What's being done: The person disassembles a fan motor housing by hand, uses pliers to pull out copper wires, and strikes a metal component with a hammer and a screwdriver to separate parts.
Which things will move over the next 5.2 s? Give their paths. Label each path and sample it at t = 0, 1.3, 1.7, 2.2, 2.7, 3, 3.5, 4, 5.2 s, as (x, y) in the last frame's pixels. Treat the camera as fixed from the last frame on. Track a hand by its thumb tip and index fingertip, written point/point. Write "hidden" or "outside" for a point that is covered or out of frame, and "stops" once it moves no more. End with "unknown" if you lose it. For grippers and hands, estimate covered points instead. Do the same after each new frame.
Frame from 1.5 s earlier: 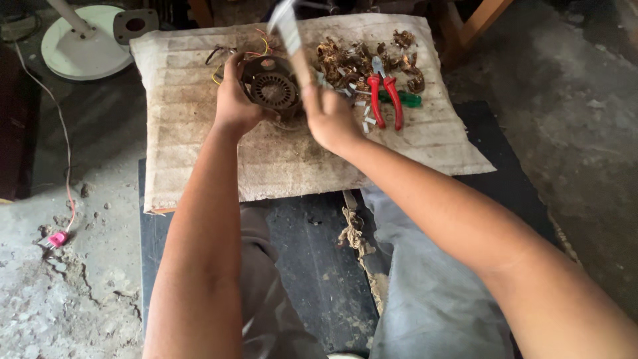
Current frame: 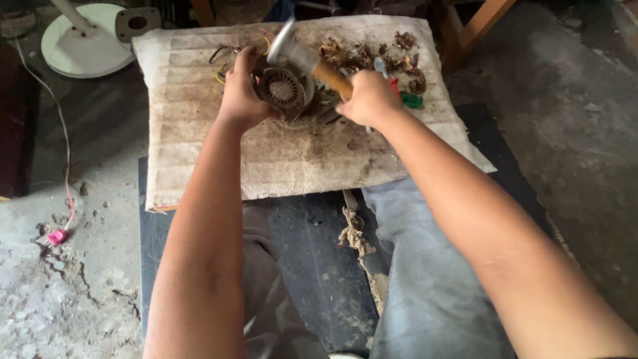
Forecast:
hammer with wooden handle: (319, 69) (364, 27) (348, 30) (340, 32) (391, 34) (400, 36) (396, 34) (413, 53) (397, 64)
round metal motor housing with wires: (284, 86) (284, 83) (284, 84) (287, 85) (306, 85) (280, 56) (226, 72) (222, 76) (222, 76)
slotted round stator core: (281, 91) (282, 92) (282, 93) (286, 97) (287, 97) (288, 98) (288, 98) (290, 96) (308, 110)
flat dark metal blade: (330, 115) (330, 115) (330, 115) (330, 115) (330, 115) (330, 115) (330, 115) (330, 115) (339, 93)
left hand: (282, 116)/(255, 49) (284, 119)/(253, 50) (285, 118)/(250, 51) (287, 118)/(260, 48) (293, 117)/(310, 89) (297, 72)/(282, 69) (246, 83)/(224, 75) (286, 116)/(292, 99) (311, 139)/(289, 84)
right hand: (340, 112)/(349, 104) (337, 83)/(353, 78) (343, 80)/(350, 74) (345, 88)/(351, 79) (377, 78)/(388, 72) (385, 76)/(395, 76) (388, 63)/(396, 75) (413, 69)/(426, 73) (330, 100)/(330, 94)

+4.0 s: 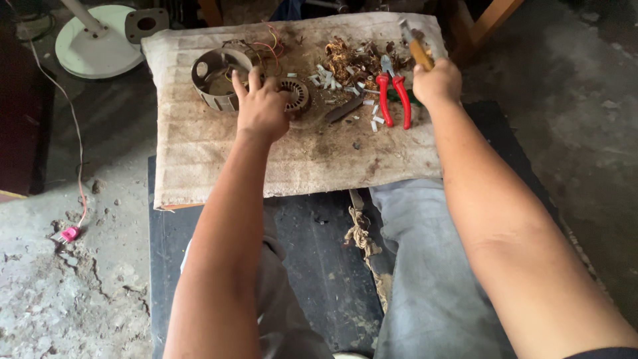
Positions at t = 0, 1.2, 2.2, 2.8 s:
hammer with wooden handle: (418, 50) (400, 62) stops
slotted round stator core: (292, 97) (311, 110) stops
flat dark metal blade: (343, 110) (340, 94) hidden hidden
left hand: (289, 117)/(295, 100) (314, 139)/(291, 84) (312, 138)/(299, 88) (312, 134)/(297, 85)
right hand: (418, 66)/(432, 70) (333, 100)/(332, 94) (330, 106)/(321, 104) (329, 110)/(318, 110)

